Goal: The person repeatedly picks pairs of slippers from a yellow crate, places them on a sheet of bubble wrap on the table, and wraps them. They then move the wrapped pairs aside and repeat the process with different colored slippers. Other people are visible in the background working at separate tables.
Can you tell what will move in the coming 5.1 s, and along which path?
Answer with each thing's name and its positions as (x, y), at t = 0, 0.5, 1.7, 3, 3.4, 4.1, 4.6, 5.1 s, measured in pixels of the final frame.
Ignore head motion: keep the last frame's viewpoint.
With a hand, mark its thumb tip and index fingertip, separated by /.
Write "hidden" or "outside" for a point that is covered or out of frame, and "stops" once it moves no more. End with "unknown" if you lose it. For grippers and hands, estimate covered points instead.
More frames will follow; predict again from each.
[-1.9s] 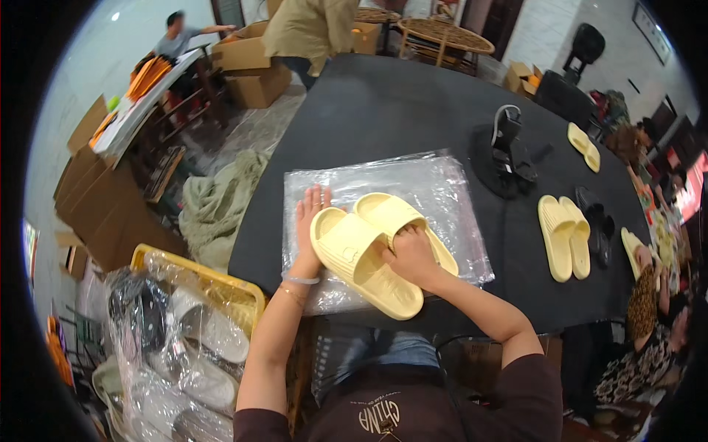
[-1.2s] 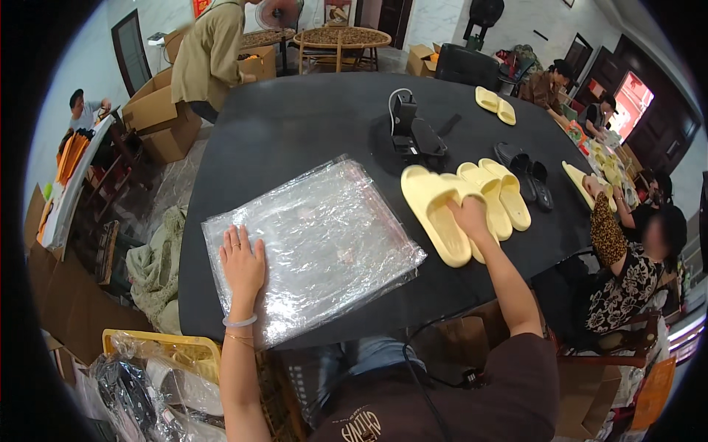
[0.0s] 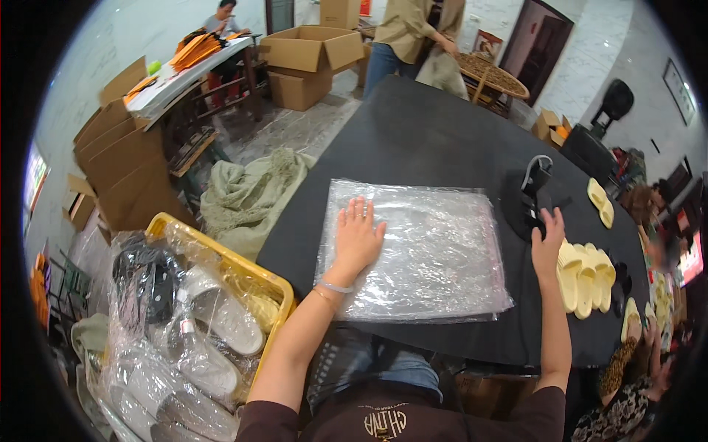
right hand: (537, 231)/(546, 211) (427, 245)/(424, 233) stops

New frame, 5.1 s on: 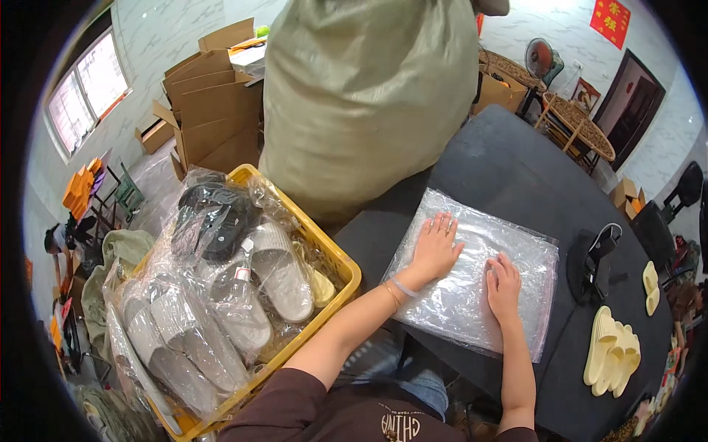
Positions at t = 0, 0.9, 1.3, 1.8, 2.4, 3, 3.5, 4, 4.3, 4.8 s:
pair of black slippers: (212, 221) (212, 221) (212, 221) (212, 221) (212, 221) (212, 221) (212, 221) (216, 222) (184, 211) (429, 199)
clear plastic bag: (212, 219) (212, 219) (212, 219) (212, 219) (212, 219) (212, 219) (212, 219) (211, 219) (179, 178) (454, 199)
left hand: (461, 244)/(454, 220) (455, 241)/(451, 221) (456, 241)/(451, 222) (456, 242)/(451, 223) (457, 241)/(451, 223) (456, 239)/(453, 222) (292, 217)/(291, 187) (189, 211)/(195, 195) (184, 90)/(188, 87) (453, 112)/(445, 112)

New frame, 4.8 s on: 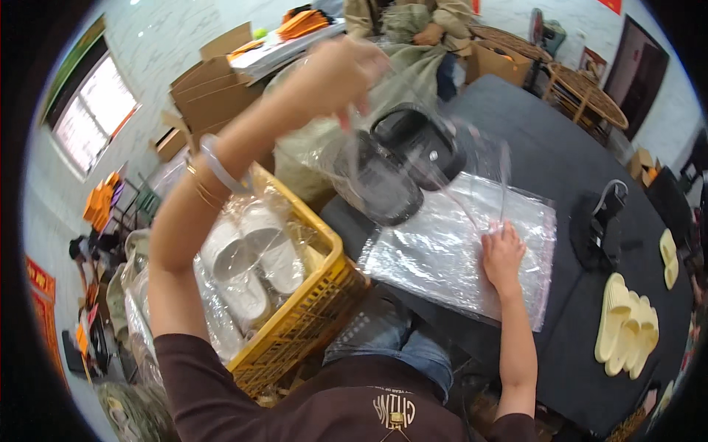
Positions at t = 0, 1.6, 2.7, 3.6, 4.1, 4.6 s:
pair of black slippers: (396, 161) (420, 214) (466, 226) (470, 243) (467, 243) (501, 243)
clear plastic bag: (409, 155) (420, 211) (470, 227) (473, 246) (472, 244) (461, 237)
left hand: (386, 73)/(387, 76) (362, 119)/(368, 115) (444, 215)/(446, 210) (396, 260)/(392, 249) (393, 258)/(393, 250) (381, 252)/(383, 244)
right hand: (487, 239)/(496, 224) (523, 230)/(523, 224) (563, 223)/(558, 217) (529, 296)/(527, 302) (479, 263)/(486, 237) (516, 247)/(514, 232)

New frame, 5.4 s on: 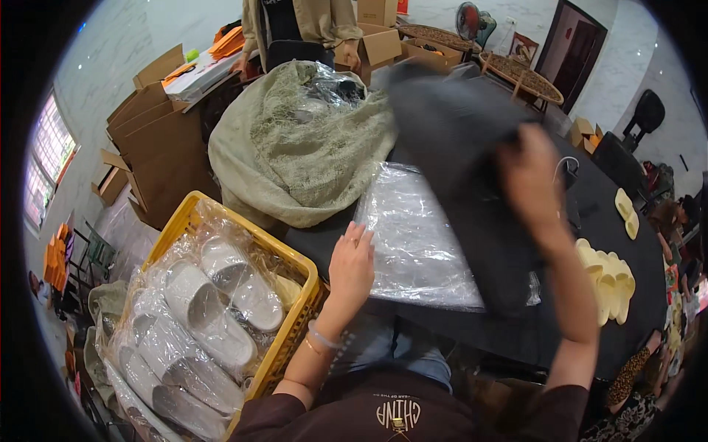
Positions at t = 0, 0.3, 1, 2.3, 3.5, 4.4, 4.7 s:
pair of black slippers: (476, 177) (384, 238) (469, 252) (487, 247) (493, 252) (560, 292) (589, 292)
clear plastic bag: (412, 234) (465, 241) (438, 244) stops
left hand: (373, 252)/(370, 235) (384, 263)/(381, 240) (384, 264)/(373, 236) unknown
right hand: (499, 143)/(511, 139) (385, 224)/(397, 219) (474, 241)/(483, 240) (491, 244)/(507, 242) (494, 245)/(505, 246) (569, 291)/(576, 287) (597, 295)/(600, 291)

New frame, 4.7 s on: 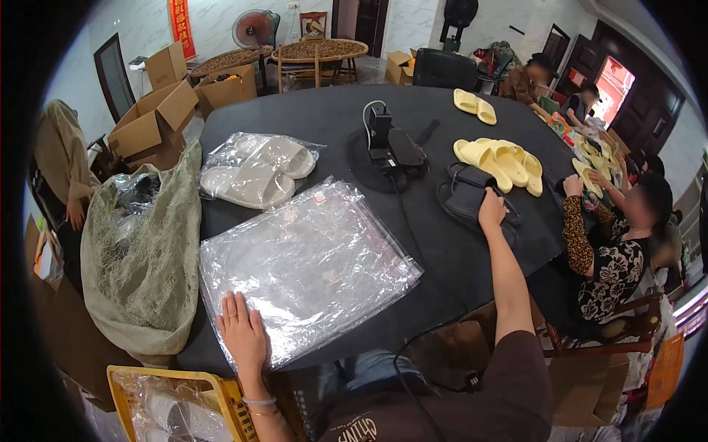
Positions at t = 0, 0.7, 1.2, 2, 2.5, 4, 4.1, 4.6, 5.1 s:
pair of black slippers: (476, 201) (479, 192) (481, 188) (477, 190) (482, 201) stops
right hand: (486, 198)/(487, 191) (491, 187)/(492, 183) (497, 184)/(498, 178) (496, 184)/(498, 176) (359, 192)/(348, 186) (235, 268)/(232, 266) (235, 267)/(232, 264) (232, 269)/(229, 265) (225, 282)/(225, 276)

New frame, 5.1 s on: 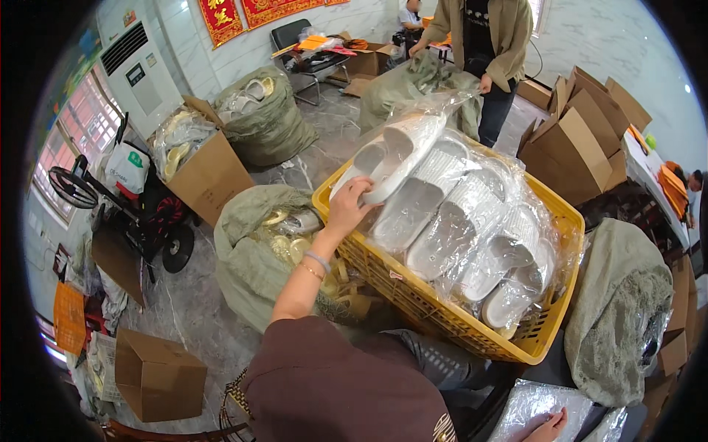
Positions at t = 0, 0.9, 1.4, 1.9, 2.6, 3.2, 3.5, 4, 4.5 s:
bagged pair of white slippers: (393, 155) (399, 139) (440, 86) (635, 360) (549, 439) (548, 433) stops
left hand: (383, 206)/(369, 188) (396, 133)/(393, 139) (431, 112)/(426, 113) (605, 347)/(608, 336) outside stops
right hand: (563, 413)/(564, 410) (554, 418)/(556, 413) (554, 412)/(557, 407) outside outside outside outside outside outside

